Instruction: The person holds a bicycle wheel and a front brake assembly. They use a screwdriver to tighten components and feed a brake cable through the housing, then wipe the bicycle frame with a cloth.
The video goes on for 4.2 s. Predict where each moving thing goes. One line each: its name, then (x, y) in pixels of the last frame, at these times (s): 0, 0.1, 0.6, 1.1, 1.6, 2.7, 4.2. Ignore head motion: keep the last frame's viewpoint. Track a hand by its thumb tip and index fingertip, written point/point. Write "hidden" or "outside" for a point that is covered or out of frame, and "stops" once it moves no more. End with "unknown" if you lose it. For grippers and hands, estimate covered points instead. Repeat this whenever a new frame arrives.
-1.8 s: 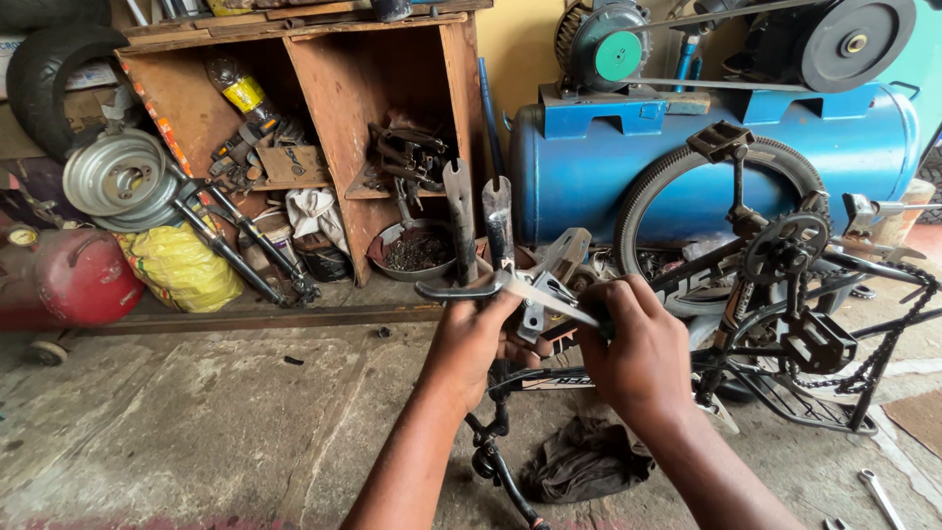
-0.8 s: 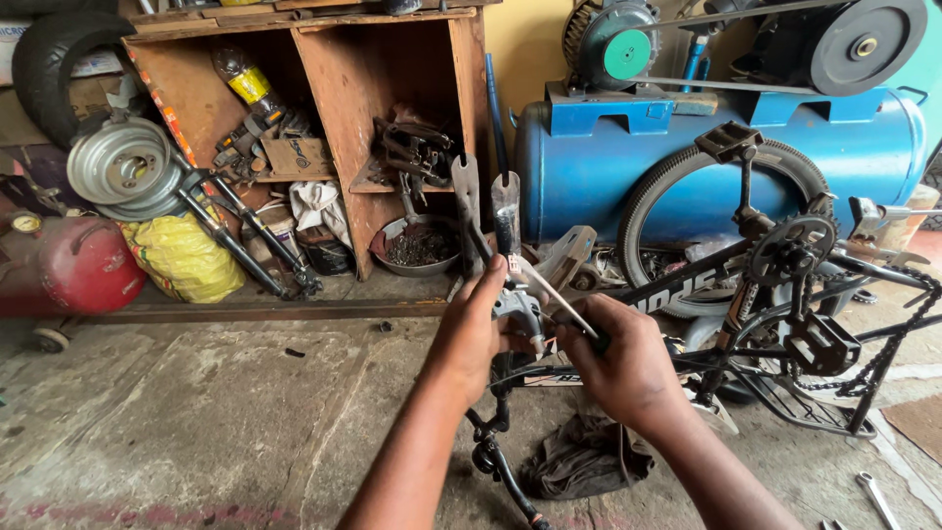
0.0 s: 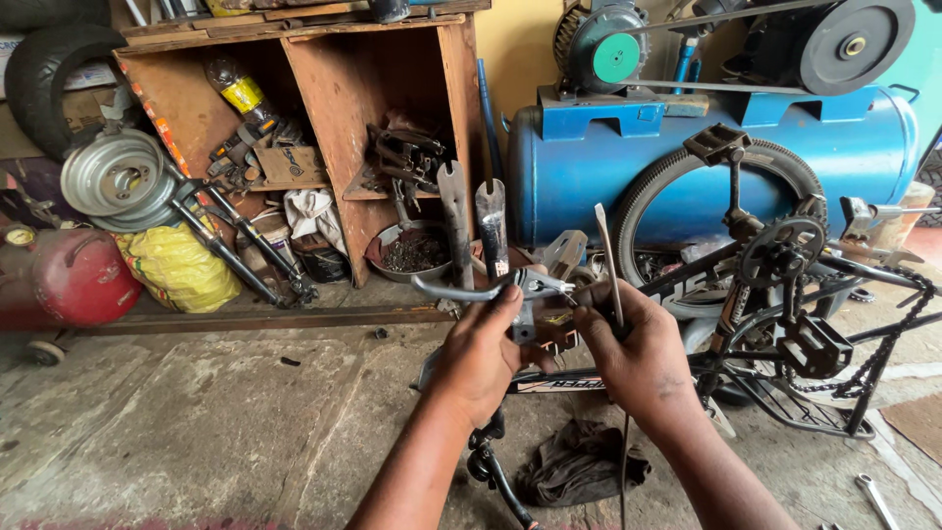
grey metal brake lever bracket: (527, 299) (522, 297) (519, 305) (503, 298) (529, 291) (449, 279) (439, 282)
curved brake lever blade: (453, 293) (447, 288) (446, 276) (435, 275) (554, 337) (468, 253) (471, 246)
green-handled flat screwdriver: (614, 291) (612, 288) (585, 340) (627, 287) (599, 304) (665, 321) (523, 342)
thin steel brake cable: (624, 442) (624, 443) (604, 449) (595, 443) (588, 437) (592, 448) (592, 448)
left hand: (511, 290)/(540, 275) (503, 276)/(538, 276) (499, 272)/(527, 299) (474, 269)/(513, 291) (540, 322)/(517, 260) (448, 262)/(449, 247) (431, 265)/(450, 247)
right hand: (580, 310)/(580, 316) (580, 313)/(579, 313) (590, 308)/(589, 295) (625, 292)/(628, 270) (564, 305)/(556, 290) (657, 278)/(650, 278) (537, 367)/(522, 344)

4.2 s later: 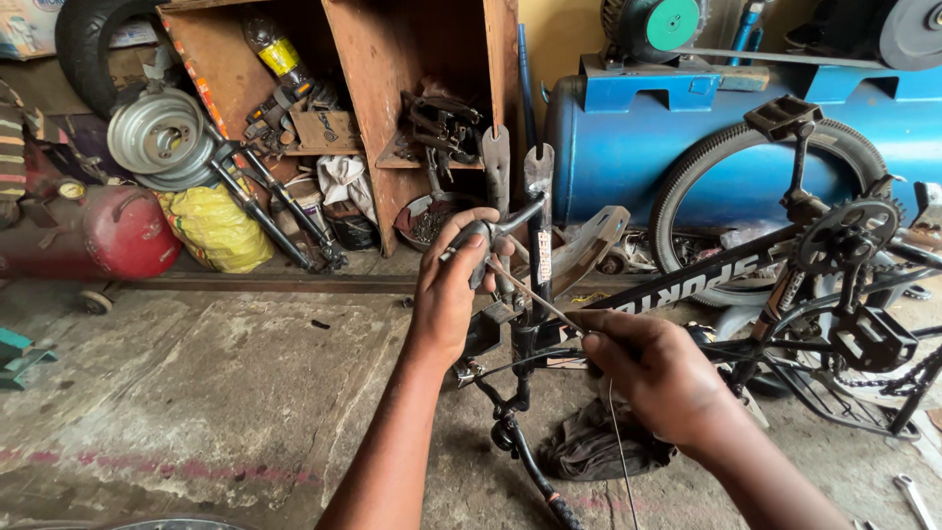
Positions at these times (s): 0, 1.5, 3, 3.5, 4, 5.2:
grey metal brake lever bracket: (483, 253) (481, 270) (470, 380) (508, 276) (586, 314) (536, 341)
curved brake lever blade: (518, 218) (532, 228) (603, 300) (586, 230) (637, 286) (566, 298)
green-handled flat screwdriver: (567, 321) (606, 338) outside (647, 379) (698, 393) (653, 384)
left hand: (476, 235)/(496, 218) (461, 241)/(496, 230) (429, 325)/(513, 305) (486, 247)/(536, 238) (567, 284)/(602, 286) (518, 316)/(542, 303)
right hand: (580, 347)/(564, 323) (647, 361)/(640, 345) outside (689, 437)/(681, 392) (730, 432)/(719, 401) (676, 403)/(681, 388)

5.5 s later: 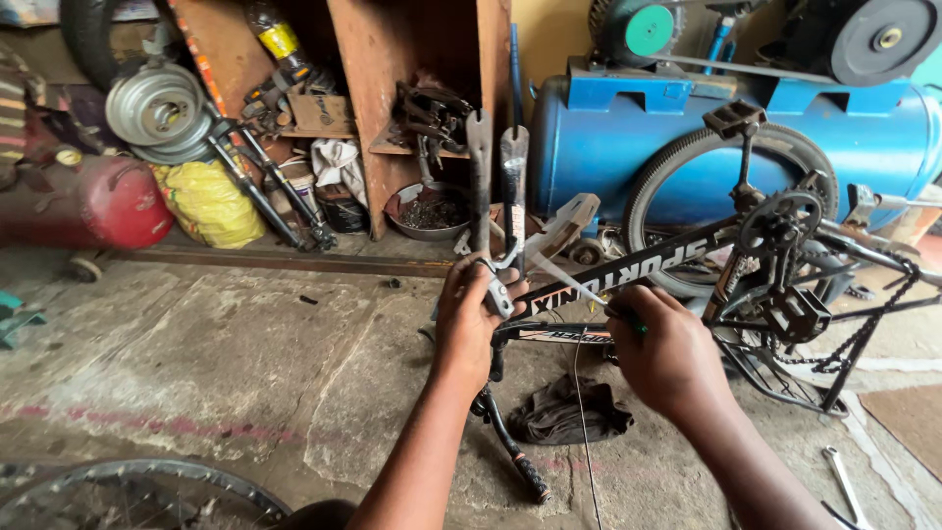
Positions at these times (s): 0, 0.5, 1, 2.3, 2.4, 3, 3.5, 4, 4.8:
grey metal brake lever bracket: (495, 291) (547, 304) (517, 289) (563, 291) (574, 293) (592, 302) (590, 304) (587, 307) (592, 337)
curved brake lever blade: (512, 253) (523, 240) (535, 227) (575, 246) (588, 247) (610, 257) (609, 258) (599, 256) (593, 288)
green-handled flat screwdriver: (596, 299) (586, 297) (672, 292) (677, 358) (688, 360) (711, 365) (689, 359) (703, 358) (636, 314)
left hand: (478, 266)/(489, 258) (541, 303)/(543, 281) (536, 298)/(536, 294) (584, 300)/(571, 282) (598, 300)/(584, 280) (613, 307)/(599, 295) (611, 312)/(597, 296) (606, 311)/(592, 298) (602, 350)/(600, 338)
right hand: (613, 320)/(616, 299) (555, 333)/(555, 328) (635, 295)/(640, 285) (699, 382)/(690, 355) (713, 390)/(705, 361) (723, 389)/(730, 363) (749, 366)/(745, 352) (721, 376)/(738, 334) (620, 338)/(624, 343)

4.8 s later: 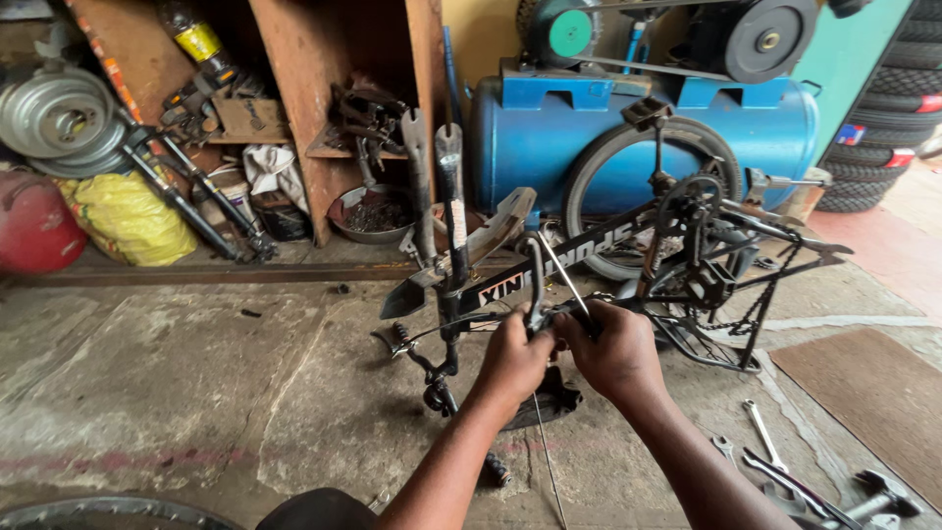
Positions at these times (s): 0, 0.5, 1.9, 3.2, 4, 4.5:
grey metal brake lever bracket: (539, 321) (541, 323) (521, 318) (554, 318) (502, 321) (490, 329)
curved brake lever blade: (536, 275) (535, 279) (515, 280) (536, 278) (506, 267) (538, 293)
green-handled flat screwdriver: (575, 296) (558, 304) (543, 297) (635, 306) (549, 302) (563, 302)
left hand: (548, 332)/(546, 321) (553, 330)/(541, 320) (526, 326)/(526, 316) (548, 295)/(558, 305) (493, 293)/(492, 299) (475, 303)/(488, 315)
right hand: (563, 319)/(567, 324) (559, 321)/(564, 307) (537, 318)/(542, 312) (592, 315)/(597, 306) (527, 299)/(521, 316) (554, 265)/(544, 288)

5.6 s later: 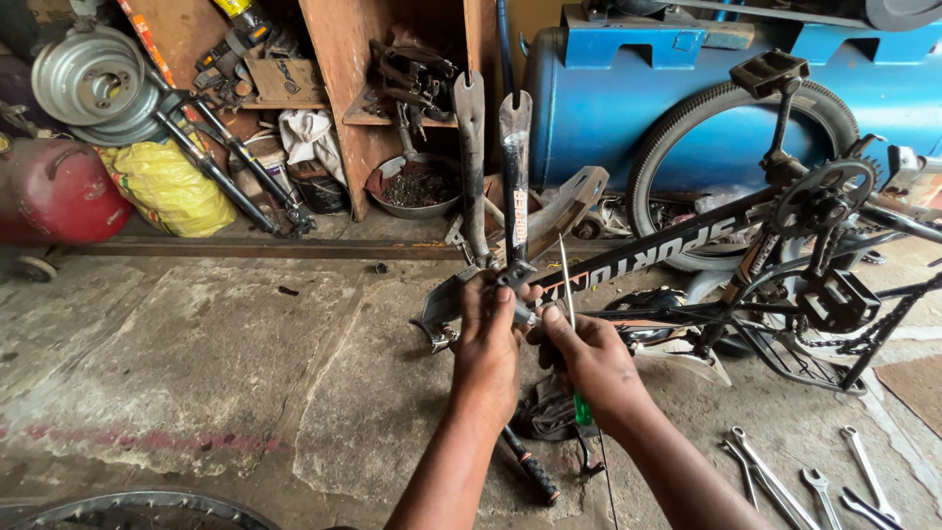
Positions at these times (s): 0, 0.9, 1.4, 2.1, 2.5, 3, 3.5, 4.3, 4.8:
grey metal brake lever bracket: (514, 294) (516, 294) (516, 296) (516, 295) (517, 295) (498, 293) (508, 302) (544, 304) (547, 301)
green-handled flat screwdriver: (571, 324) (585, 314) (592, 313) (592, 312) (594, 312) (607, 308) (606, 309) (598, 294) (581, 301)
left hand: (503, 291)/(508, 277) (515, 290)/(524, 291) (513, 289)/(523, 292) (514, 288)/(519, 290) (513, 288)/(519, 287) (494, 288)/(506, 293) (496, 299)/(529, 294) (542, 307)/(550, 312) (545, 303)/(559, 308)
right hand: (548, 311)/(533, 340) (548, 319)/(545, 332) (546, 327)/(552, 318) (546, 323)/(556, 320) (548, 320)/(553, 318) (559, 315)/(569, 310) (564, 313)/(565, 314) (561, 316)/(564, 318) (567, 313)/(580, 308)

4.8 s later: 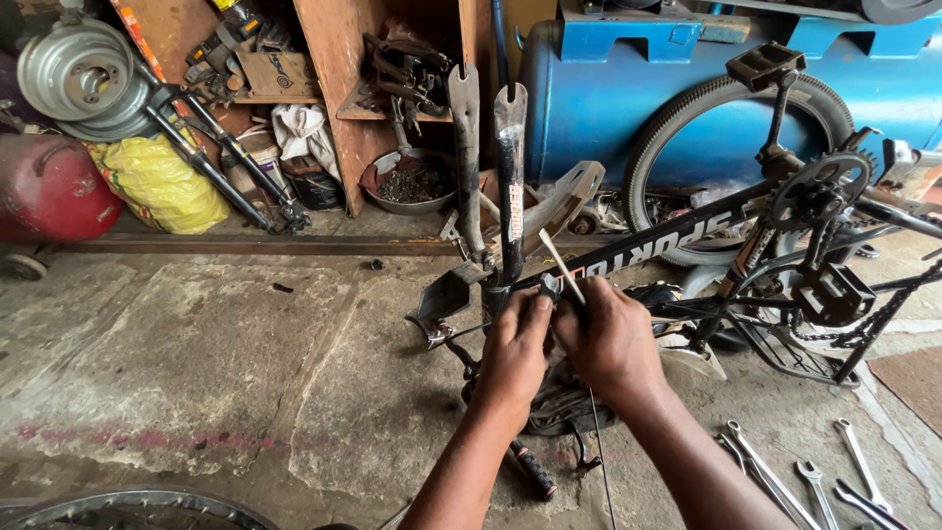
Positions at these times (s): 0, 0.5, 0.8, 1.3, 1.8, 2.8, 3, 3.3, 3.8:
grey metal brake lever bracket: (545, 294) (542, 293) (540, 296) (530, 321) (630, 322) outside outside (847, 435) (881, 469)
green-handled flat screwdriver: (578, 294) (602, 294) (605, 293) (609, 315) (718, 343) outside outside outside outside
left hand: (543, 297)/(557, 302) (540, 295)/(552, 307) (546, 290)/(529, 284) (518, 305)/(538, 308) (611, 300)/(649, 306) outside (938, 407)/outside (849, 401)/(876, 428) (905, 427)/(858, 455)
right hand: (565, 306)/(578, 302) (563, 301)/(565, 299) (568, 317)/(567, 316) (583, 325)/(587, 329) (668, 363)/(671, 343) outside outside outside outside/(918, 439)

